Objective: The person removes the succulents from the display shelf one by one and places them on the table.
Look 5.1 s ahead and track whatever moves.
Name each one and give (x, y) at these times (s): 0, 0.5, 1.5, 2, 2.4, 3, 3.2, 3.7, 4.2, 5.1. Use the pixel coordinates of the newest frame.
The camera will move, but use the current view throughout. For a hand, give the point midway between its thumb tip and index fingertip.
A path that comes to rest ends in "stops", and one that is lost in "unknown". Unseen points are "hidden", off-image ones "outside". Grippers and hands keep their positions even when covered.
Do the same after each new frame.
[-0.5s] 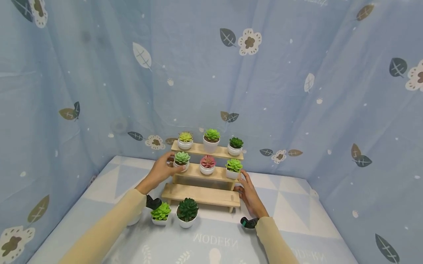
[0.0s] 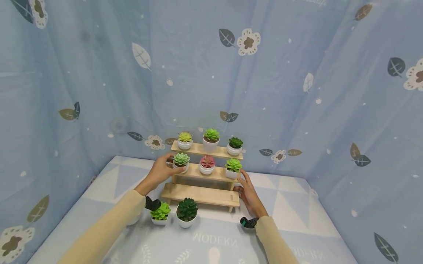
pale green succulent in white pot: (181, 161) (182, 162) (192, 173) (199, 180) (204, 183) (211, 189) (213, 193) (219, 202) (225, 208) (223, 216)
left hand: (179, 161) (181, 161) (191, 173) (198, 180) (203, 183) (211, 189) (213, 193) (218, 203) (225, 210) (222, 218)

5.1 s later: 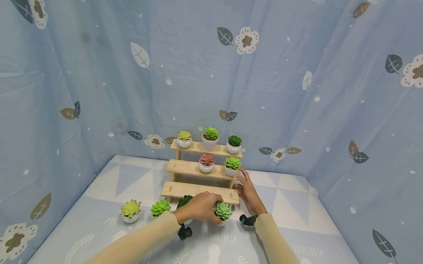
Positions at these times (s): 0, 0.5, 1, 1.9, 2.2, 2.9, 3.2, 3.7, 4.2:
left hand: (222, 215) (221, 217) (220, 217) (220, 209) (219, 195) (201, 167) (197, 163) (199, 161) (202, 162)

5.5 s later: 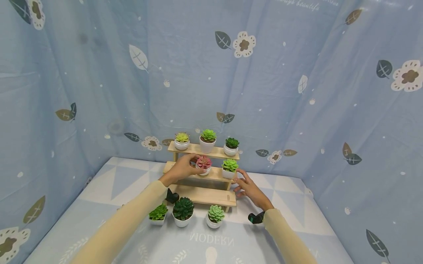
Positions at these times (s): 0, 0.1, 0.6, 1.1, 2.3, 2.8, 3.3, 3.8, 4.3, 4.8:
pink succulent in white pot: (204, 165) (204, 165) (203, 163) (204, 160) (217, 177) (228, 189) (235, 201) (239, 211) (242, 222) (243, 231)
left hand: (202, 165) (202, 165) (202, 163) (202, 160) (215, 177) (226, 190) (234, 202) (238, 213) (242, 226) (242, 233)

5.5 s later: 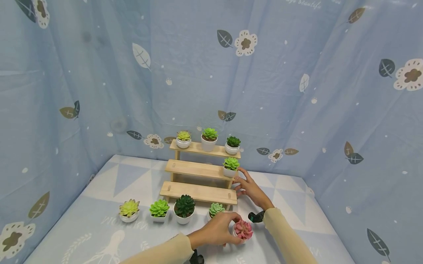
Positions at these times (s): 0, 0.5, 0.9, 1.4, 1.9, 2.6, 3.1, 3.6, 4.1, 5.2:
left hand: (242, 233) (240, 236) (240, 237) (241, 230) (238, 199) (231, 168) (227, 164) (225, 165) (227, 165) (229, 166)

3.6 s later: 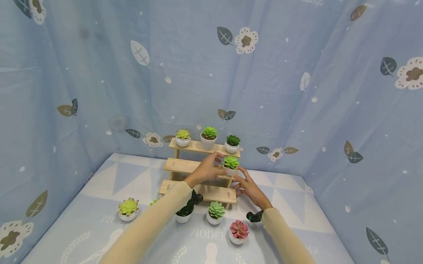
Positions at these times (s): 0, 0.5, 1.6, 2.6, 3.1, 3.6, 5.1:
bright green succulent in white pot: (231, 166) (230, 165) (231, 166) (233, 167) (236, 168) (236, 173) (221, 194)
left hand: (225, 164) (227, 164) (228, 165) (230, 166) (232, 167) (232, 172) (217, 194)

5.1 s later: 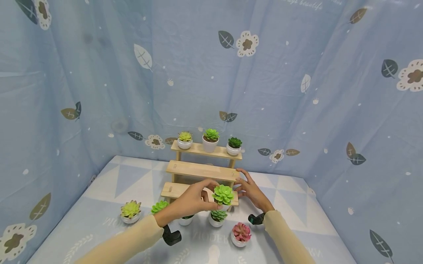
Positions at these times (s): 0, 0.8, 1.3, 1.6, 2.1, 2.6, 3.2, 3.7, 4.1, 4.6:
bright green succulent in white pot: (223, 197) (217, 208) (215, 215) (214, 218) (214, 225) (216, 233) stops
left hand: (219, 196) (213, 207) (211, 214) (209, 217) (210, 224) (212, 233) (213, 237) stops

